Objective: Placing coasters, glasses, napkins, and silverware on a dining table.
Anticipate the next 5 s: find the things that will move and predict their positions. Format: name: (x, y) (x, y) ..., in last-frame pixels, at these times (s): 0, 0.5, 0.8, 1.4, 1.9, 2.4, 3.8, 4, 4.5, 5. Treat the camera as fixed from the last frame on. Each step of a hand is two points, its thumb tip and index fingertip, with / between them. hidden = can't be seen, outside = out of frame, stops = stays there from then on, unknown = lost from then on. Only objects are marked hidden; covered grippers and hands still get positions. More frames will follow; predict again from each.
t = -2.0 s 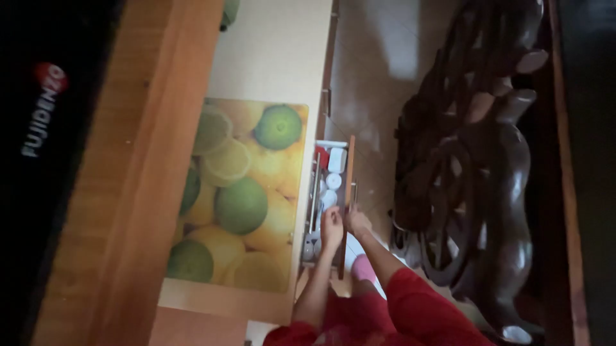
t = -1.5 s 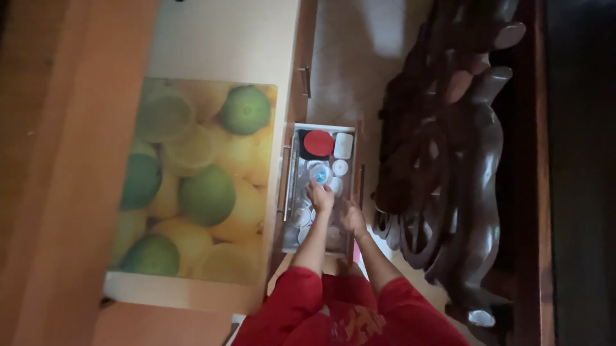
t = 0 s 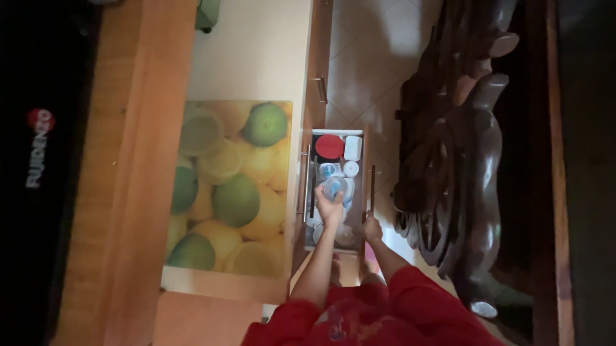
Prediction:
wooden kitchen drawer: (340, 192) (339, 197) (339, 197) (339, 197) (338, 205) (357, 213) hidden hidden hidden hidden
round red coaster: (329, 146) (329, 146) (341, 134) (336, 143) (347, 170) (378, 251) outside outside outside outside
round red coaster: (329, 146) (329, 146) (342, 131) (337, 137) (349, 171) (402, 308) outside hidden hidden hidden
round red coaster: (329, 146) (329, 146) (342, 131) (337, 137) (349, 171) (402, 308) outside hidden hidden hidden
left hand: (342, 191)/(324, 183) (342, 177)/(326, 170) (342, 161)/(323, 149) (338, 159)/(319, 156) (344, 169)/(337, 163) (358, 228)/(354, 218) (444, 314)/(445, 300) outside outside outside
right hand: (352, 229)/(367, 212) (355, 242)/(367, 228) (350, 241)/(363, 226) (341, 244)/(353, 230) (353, 233)/(357, 227) (339, 227)/(343, 228) outside/(463, 324) outside outside outside

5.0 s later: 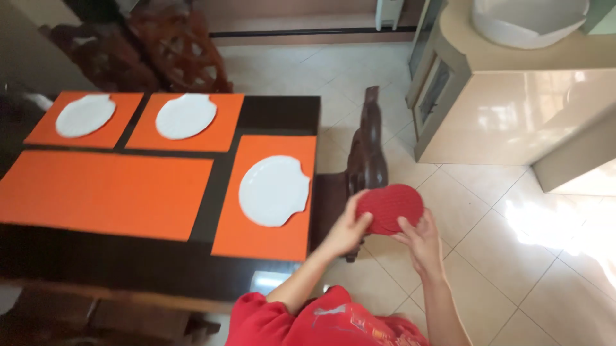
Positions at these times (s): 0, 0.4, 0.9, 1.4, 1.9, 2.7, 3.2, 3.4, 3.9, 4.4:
round red coaster: (380, 211) (463, 174) (432, 102) (409, 37) (300, 103) (270, 157) (247, 150) stops
round red coaster: (398, 207) (482, 170) (443, 92) (418, 30) (357, 32) (265, 61) (222, 91) (196, 104) (154, 154) hidden
round red coaster: (389, 210) (475, 171) (444, 92) (421, 26) (361, 31) (268, 58) (224, 87) (208, 103) (189, 136) (151, 124)
left hand: (368, 214)/(368, 196) (465, 174)/(461, 161) (432, 97)/(426, 94) (410, 30)/(404, 30) (311, 92)/(303, 103) (271, 136)/(274, 151) (232, 98)/(226, 100) (215, 106)/(208, 111) (195, 136)/(192, 145) (155, 127)/(156, 131)
right hand: (402, 218)/(408, 203) (483, 179)/(483, 163) (451, 94)/(445, 87) (426, 29)/(417, 27) (365, 26)/(356, 29) (269, 53)/(263, 58) (223, 76)/(217, 84) (196, 97)/(191, 103) (154, 147)/(144, 150) (130, 113)/(133, 126)

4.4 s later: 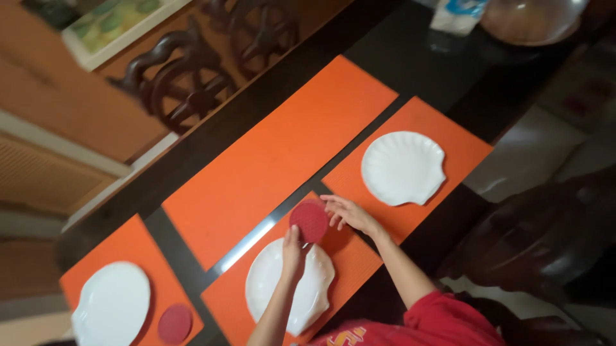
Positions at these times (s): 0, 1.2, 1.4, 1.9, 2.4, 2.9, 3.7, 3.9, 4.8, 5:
round red coaster: (309, 222) (412, 148) (434, 118) (436, 115) (436, 105) (436, 109) (436, 109) hidden hidden hidden
left hand: (292, 226)/(302, 222) (386, 157)/(387, 153) (387, 153)/(387, 139) (384, 169)/(390, 152) (385, 160)/(390, 142) (377, 161)/(384, 144) (273, 302)/(273, 293) outside outside outside
right hand: (333, 200)/(324, 197) (421, 151)/(418, 138) (439, 122)/(440, 111) (433, 115)/(446, 109) (432, 115)/(449, 99) (444, 118)/(457, 98) (336, 207)/(332, 203) (273, 254)/(268, 247) outside outside

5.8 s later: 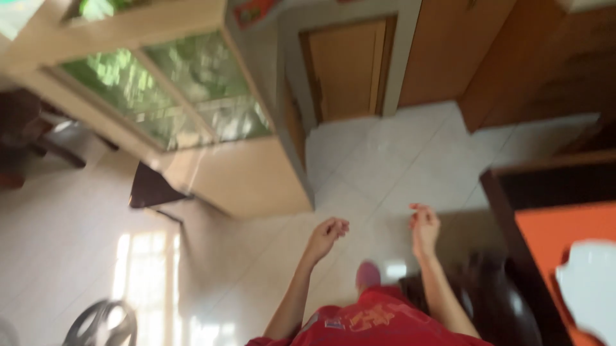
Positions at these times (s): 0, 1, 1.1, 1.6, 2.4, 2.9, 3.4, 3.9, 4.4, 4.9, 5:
clear drinking glass: hidden hidden hidden hidden (246, 63) (246, 63) (247, 71) (249, 68) (247, 62) (256, 56) (258, 57)
curved translucent sliding door of glass holder: hidden (213, 20) (213, 20) (235, 19) outside outside stops
left hand: (339, 222)/(345, 223) (246, 66)/(232, 67) (230, 68)/(213, 68) (241, 81)/(217, 77) (260, 80)/(251, 72) (256, 89)/(235, 91) (255, 81)/(230, 97) (247, 90)/(228, 104) (245, 92)/(224, 105) (249, 91)/(230, 105) (254, 85)/(232, 106)
right hand: (421, 203)/(411, 205) (316, 67)/(312, 73) (311, 66)/(308, 73) (288, 65)/(284, 70) (260, 57)/(252, 52) (251, 82)/(242, 48) (245, 86)/(236, 57) (248, 87)/(238, 57) (251, 85)/(241, 55) (256, 80)/(247, 52) (260, 81)/(249, 54)

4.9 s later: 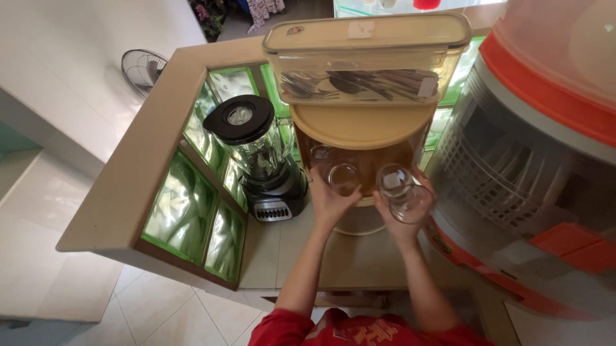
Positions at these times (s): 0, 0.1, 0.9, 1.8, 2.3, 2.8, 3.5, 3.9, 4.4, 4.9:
clear drinking glass: (402, 192) (402, 196) (241, 322) outside outside outside hidden hidden hidden hidden
clear drinking glass: (342, 178) (326, 181) outside outside outside outside hidden hidden hidden hidden
clear drinking glass: (321, 155) (321, 155) (321, 155) (321, 155) (321, 155) (321, 155) (321, 155) (321, 155) (321, 155) (397, 138)
curved translucent sliding door of glass holder: (422, 149) (422, 149) (422, 149) (422, 149) (422, 149) (422, 149) (422, 149) (422, 149) (422, 149) (550, 154)
left hand: (360, 186)/(328, 165) (349, 193)/(315, 168) outside outside outside outside outside (377, 332)/(376, 322) (420, 207)/(406, 181) (412, 146)/(375, 125)
right hand: (376, 194)/(420, 177) (375, 200)/(420, 181) (270, 330)/(236, 290) outside outside outside outside (405, 329)/(401, 320) (464, 228)/(469, 216) (459, 159)/(505, 148)

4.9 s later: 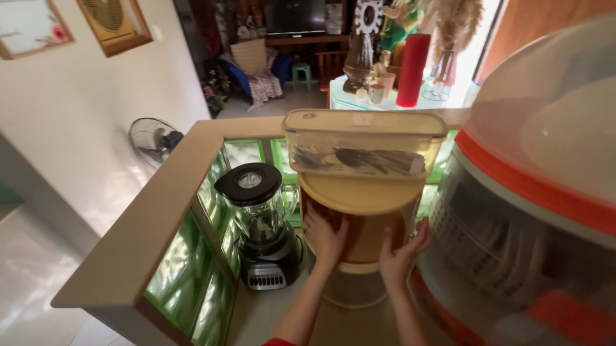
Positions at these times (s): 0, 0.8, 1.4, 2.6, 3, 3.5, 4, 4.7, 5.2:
clear drinking glass: (319, 213) (284, 240) (237, 299) outside hidden hidden hidden hidden hidden
curved translucent sliding door of glass holder: (410, 226) (364, 215) (336, 208) hidden hidden hidden hidden hidden hidden
left hand: (345, 219)/(307, 201) (310, 242)/(273, 233) (263, 300)/(219, 298) outside unknown
right hand: (387, 230)/(423, 216) (349, 235)/(356, 219) (267, 219)/(272, 199) outside outside outside unknown

